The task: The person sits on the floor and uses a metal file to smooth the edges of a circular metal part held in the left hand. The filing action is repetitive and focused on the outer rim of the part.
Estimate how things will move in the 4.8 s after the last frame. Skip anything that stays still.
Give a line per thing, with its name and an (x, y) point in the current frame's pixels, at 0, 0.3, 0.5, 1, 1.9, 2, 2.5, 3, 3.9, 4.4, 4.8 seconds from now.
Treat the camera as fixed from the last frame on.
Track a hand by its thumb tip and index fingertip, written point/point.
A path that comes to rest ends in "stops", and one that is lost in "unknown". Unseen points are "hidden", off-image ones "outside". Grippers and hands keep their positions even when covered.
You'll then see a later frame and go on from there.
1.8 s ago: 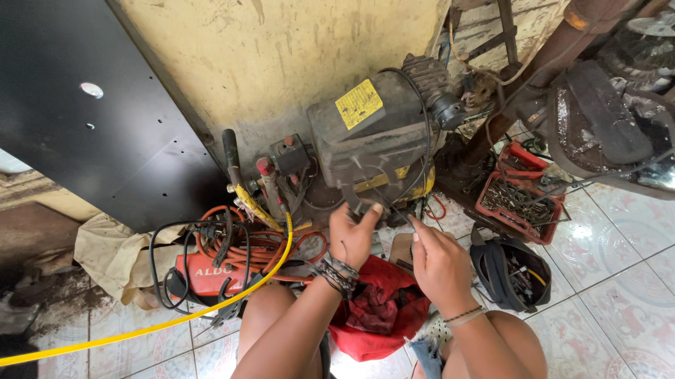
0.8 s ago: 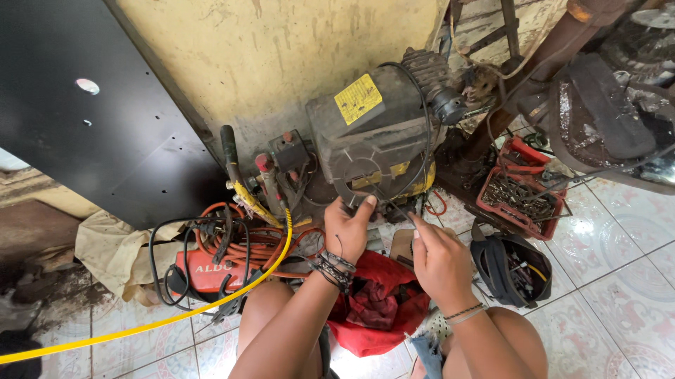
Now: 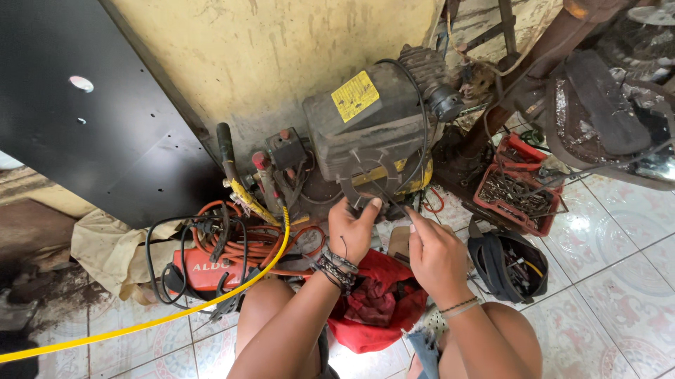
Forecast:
dark slotted metal ring: (369, 177) (368, 176) (355, 171) (367, 176) (358, 172) (370, 178) (353, 168) (367, 175) (369, 178) (355, 169) (359, 172)
left hand: (376, 200)/(379, 201) (375, 200)/(374, 197) (363, 190)/(364, 192) (377, 201)/(377, 202) (364, 195)/(366, 197) (377, 201)/(377, 200) (360, 193)/(362, 194) (374, 199)/(374, 202) (380, 202)/(379, 202) (362, 191)/(363, 194) (366, 196)/(365, 197)

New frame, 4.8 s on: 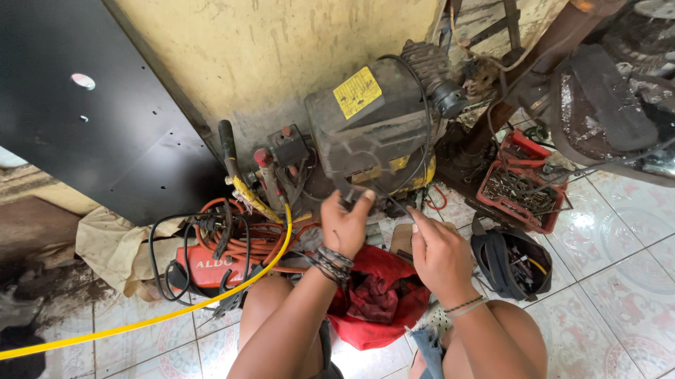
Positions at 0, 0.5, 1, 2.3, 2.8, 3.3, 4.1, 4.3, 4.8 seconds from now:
thin flat metal file: (393, 201) (394, 201) (393, 202) (404, 195) (403, 191) (397, 205) stops
left hand: (368, 194)/(367, 194) (365, 192)/(364, 192) (364, 191)/(363, 194) (365, 187)/(366, 177) (362, 191)/(363, 194) (363, 191)/(367, 195) (362, 185)/(365, 187) stops
right hand: (420, 230)/(408, 210) (419, 229)/(407, 211) (421, 228)/(407, 210) (432, 222)/(424, 206) (432, 223)/(423, 210) (418, 225)/(410, 214) stops

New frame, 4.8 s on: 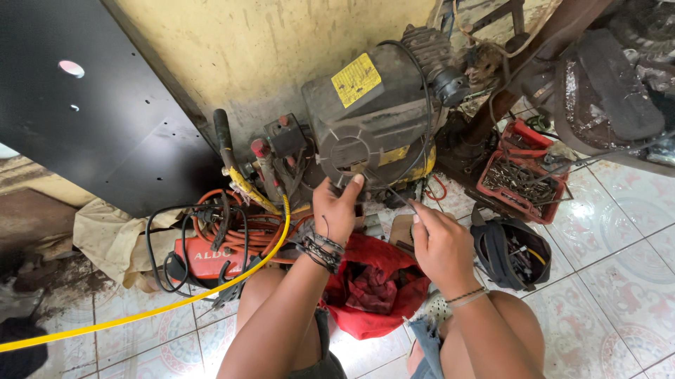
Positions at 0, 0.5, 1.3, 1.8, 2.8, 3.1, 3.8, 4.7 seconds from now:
dark slotted metal ring: (350, 154) (320, 143) (369, 159) (369, 164) (361, 159) (363, 160) (359, 159) (327, 148)
thin flat metal file: (395, 194) (401, 192) (399, 186) (389, 179) (399, 194) (397, 193) (398, 195) (401, 200)
left hand: (359, 176)/(362, 179) (332, 165)/(334, 166) (365, 174)/(368, 168) (371, 184)/(374, 186) (366, 179)/(369, 183) (371, 185)/(371, 186) (371, 184)/(371, 188) (341, 170)/(342, 169)
right hand: (419, 218)/(408, 203) (426, 217)/(418, 204) (423, 212)/(416, 199) (417, 211)/(409, 197) (417, 217)/(408, 203) (417, 217)/(409, 204) (415, 218)/(406, 205) (424, 223)/(418, 212)

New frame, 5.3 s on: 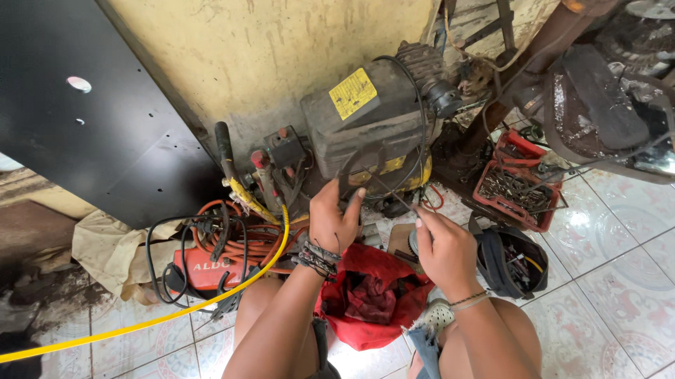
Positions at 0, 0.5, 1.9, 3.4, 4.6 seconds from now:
thin flat metal file: (398, 197) (396, 200) (394, 203) (413, 178) (401, 199)
left hand: (358, 185)/(360, 172) (364, 192)/(367, 195) (363, 192)/(366, 192) (372, 196)/(374, 197) (362, 195)/(364, 196)

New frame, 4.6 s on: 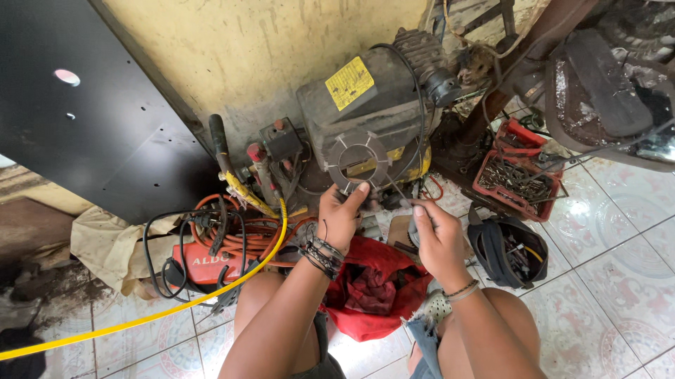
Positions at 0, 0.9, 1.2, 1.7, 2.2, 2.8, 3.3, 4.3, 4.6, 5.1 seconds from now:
left hand: (359, 186)/(361, 187) (354, 180)/(359, 181) (354, 180)/(359, 182) (355, 179)/(360, 182) (361, 182)/(366, 183) (351, 182)/(365, 173) (358, 182)/(368, 175) (353, 183)/(363, 184) (356, 182)/(367, 183) (359, 184)/(369, 181)
right hand: (423, 210)/(406, 208) (417, 211)/(410, 213) (425, 208)/(415, 206) (417, 213)/(408, 217) (414, 213)/(406, 219) (413, 215)/(407, 225) (424, 211)/(415, 221) (425, 210)/(417, 215) stops

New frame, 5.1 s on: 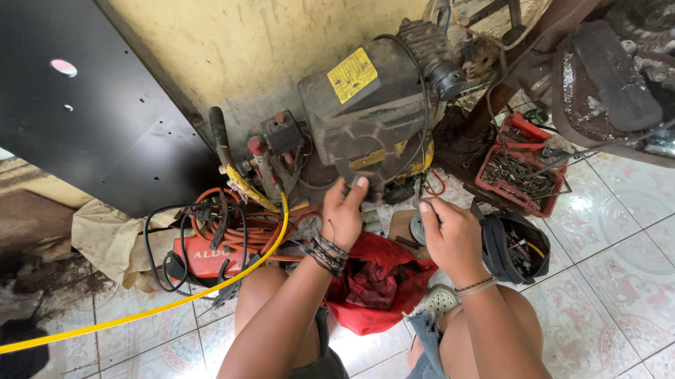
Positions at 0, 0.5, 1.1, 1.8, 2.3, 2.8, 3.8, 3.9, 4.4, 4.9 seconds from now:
dark slotted metal ring: (365, 154) (371, 157) (367, 156) (369, 158) (339, 145) (367, 153) (359, 150) (367, 156) stops
left hand: (362, 179)/(372, 176) (380, 183)/(385, 180) (366, 180)/(376, 181) (368, 182)/(379, 183) (341, 168)/(351, 164) (357, 174)/(367, 160) (355, 176)/(368, 171) (364, 181)/(373, 178) (371, 183)/(382, 182) (370, 182)/(380, 182)
right hand: (428, 206)/(420, 206) (425, 204)/(419, 205) (423, 205)/(419, 206) (422, 203)/(418, 202) (426, 208)/(424, 211) (439, 201)/(426, 206) (427, 205)/(430, 227) (426, 202)/(430, 227) (424, 201)/(424, 222) (423, 203)/(420, 220)

